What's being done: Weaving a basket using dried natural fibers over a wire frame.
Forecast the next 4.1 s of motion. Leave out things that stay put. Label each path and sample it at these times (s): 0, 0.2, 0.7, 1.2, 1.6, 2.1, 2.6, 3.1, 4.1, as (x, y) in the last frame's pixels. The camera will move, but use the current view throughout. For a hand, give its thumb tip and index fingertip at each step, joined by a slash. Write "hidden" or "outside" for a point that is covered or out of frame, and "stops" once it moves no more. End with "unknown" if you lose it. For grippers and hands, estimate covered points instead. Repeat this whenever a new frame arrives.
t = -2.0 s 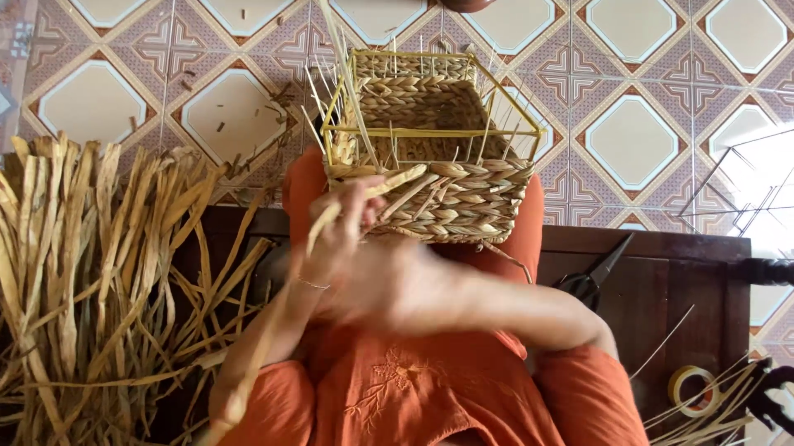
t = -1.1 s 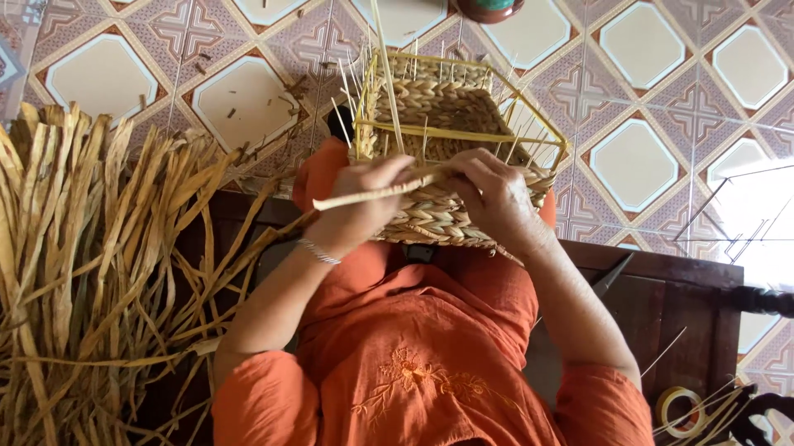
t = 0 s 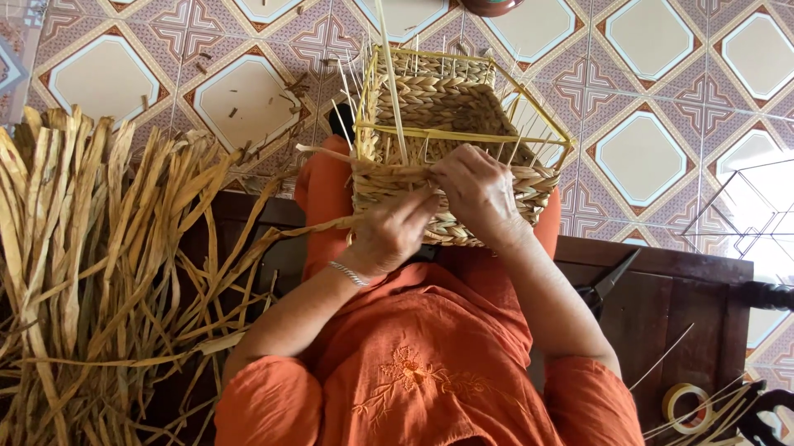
long dried fiber strand: (325, 225) (278, 237) (343, 214) (344, 217) (342, 219) (379, 206) (416, 193) (306, 226) (322, 220)
short dried fiber strand: (341, 157) (383, 170) (358, 186) (353, 181) (351, 176) (346, 174) (346, 174) hidden hidden
wide pale dried fiber strand: hidden hidden hidden (251, 185) (289, 162) (288, 247) (294, 216) (316, 168) (332, 165)
left hand: (425, 204)/(432, 190) (378, 164)/(381, 150) (328, 177)/(327, 176) (238, 209)/(238, 210) (285, 174)/(273, 164) (261, 247)/(257, 225) (390, 231)/(395, 197) (428, 178)/(418, 168) (430, 175)/(435, 167)
right hand: (439, 168)/(440, 168) (430, 181)/(429, 172) (454, 160)/(456, 162) (447, 182)/(452, 178) (443, 191)/(449, 185) (386, 219)/(392, 176) (405, 233)/(408, 213) (448, 185)/(448, 178) (449, 172)/(450, 169)

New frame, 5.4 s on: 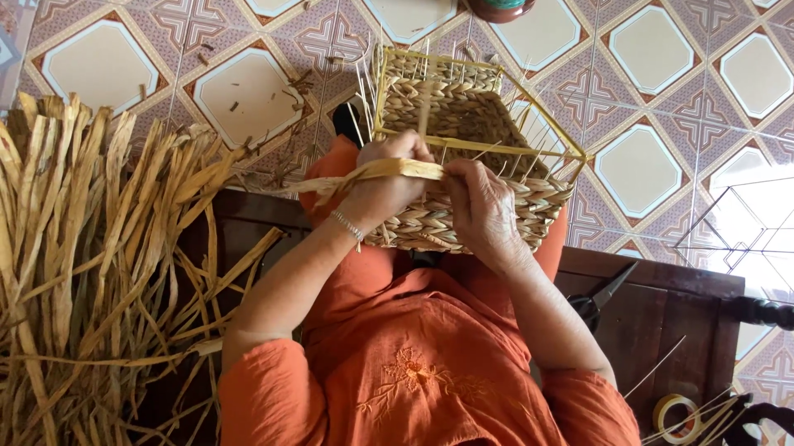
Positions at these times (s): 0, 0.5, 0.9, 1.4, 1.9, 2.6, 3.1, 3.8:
long dried fiber strand: (325, 198) (311, 217) (288, 219) (325, 212) (279, 212) (363, 183) (309, 190) (367, 207)
wide pale dried fiber strand: (372, 171) (363, 203) (341, 185) (328, 180) (335, 174) (316, 140) (370, 131) (373, 178)
long thin pale stick: (426, 105) (331, 90) (350, 109) (410, 96) stops
left hand: (436, 163)/(424, 164) (414, 176)/(412, 168) (399, 174)/(401, 134) (289, 185)/(284, 182) (377, 212)/(364, 195) (368, 169)/(360, 166) (407, 180)/(406, 174) (369, 176)/(361, 172)
right hand: (449, 179)/(450, 170) (441, 163)/(443, 161) (424, 189)/(422, 177) (419, 177)/(428, 182) (424, 164)/(425, 158) (413, 181)/(412, 172) (426, 177)/(424, 165) (411, 168)/(412, 171)

